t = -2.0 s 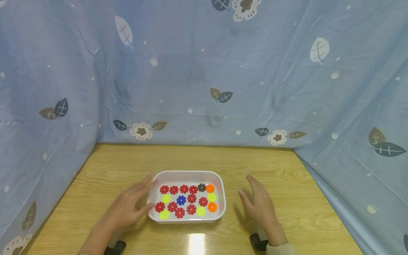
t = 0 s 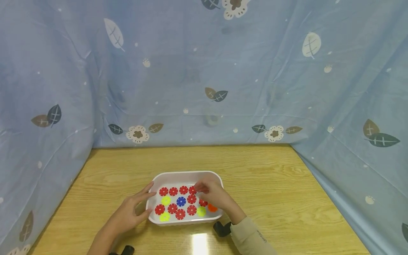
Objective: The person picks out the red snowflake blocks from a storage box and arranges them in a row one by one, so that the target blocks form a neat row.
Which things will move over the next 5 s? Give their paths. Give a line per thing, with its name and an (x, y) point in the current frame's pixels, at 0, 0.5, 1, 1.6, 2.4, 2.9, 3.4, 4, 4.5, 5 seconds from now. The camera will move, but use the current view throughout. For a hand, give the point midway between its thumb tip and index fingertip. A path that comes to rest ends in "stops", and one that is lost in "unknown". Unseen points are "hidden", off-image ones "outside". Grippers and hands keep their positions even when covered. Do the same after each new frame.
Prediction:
red snowflake block: (203, 203) (203, 203) (202, 202) (201, 198) (200, 193) (208, 182) (223, 173) (230, 171) (227, 166) (226, 166)
right hand: (198, 194) (201, 201) (204, 202) (203, 203) (198, 197) (207, 183) (225, 173) (232, 171) (229, 166) (228, 166)

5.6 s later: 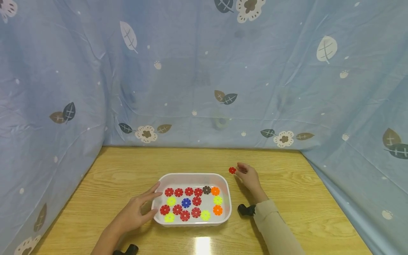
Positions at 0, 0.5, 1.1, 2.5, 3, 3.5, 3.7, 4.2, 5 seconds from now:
right hand: (238, 168) (235, 171) (219, 178) (197, 188) (199, 192) stops

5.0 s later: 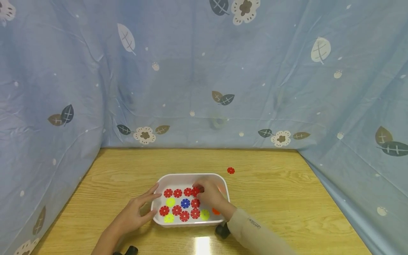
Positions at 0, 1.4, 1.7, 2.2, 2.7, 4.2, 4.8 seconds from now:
red snowflake block: (197, 191) (239, 168) stops
right hand: (196, 194) (242, 168) (243, 170) (242, 171) (242, 171) (228, 175) (204, 182)

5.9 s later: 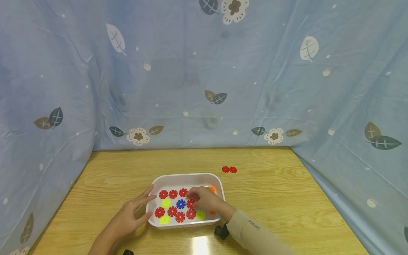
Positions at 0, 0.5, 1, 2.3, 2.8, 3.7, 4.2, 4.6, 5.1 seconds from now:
red snowflake block: (191, 204) (191, 203) (191, 201) (190, 195) (204, 181) (239, 168) stops
right hand: (191, 205) (191, 206) (192, 207) (192, 196) (205, 182) (240, 169) stops

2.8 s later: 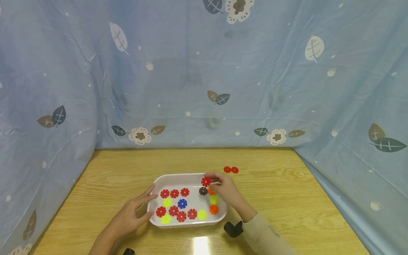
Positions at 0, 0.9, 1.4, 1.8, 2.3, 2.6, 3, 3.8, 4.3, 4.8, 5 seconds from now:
red snowflake block: (206, 182) (241, 169) stops
right hand: (207, 182) (242, 169) (247, 169) (247, 169) (245, 170) (245, 169) (239, 168) (210, 177) (198, 188) (190, 205) (191, 209)

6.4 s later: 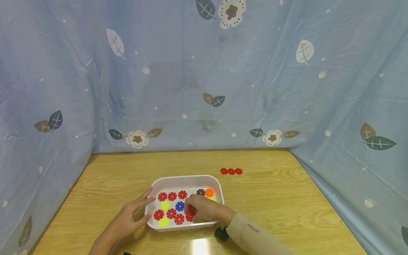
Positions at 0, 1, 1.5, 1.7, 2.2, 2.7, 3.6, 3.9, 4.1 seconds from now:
red snowflake block: (190, 215) (186, 211) (185, 203) (189, 195) (212, 178) (240, 168) (247, 170) stops
right hand: (191, 220) (187, 215) (186, 204) (189, 196) (214, 178) (242, 168) (250, 171) stops

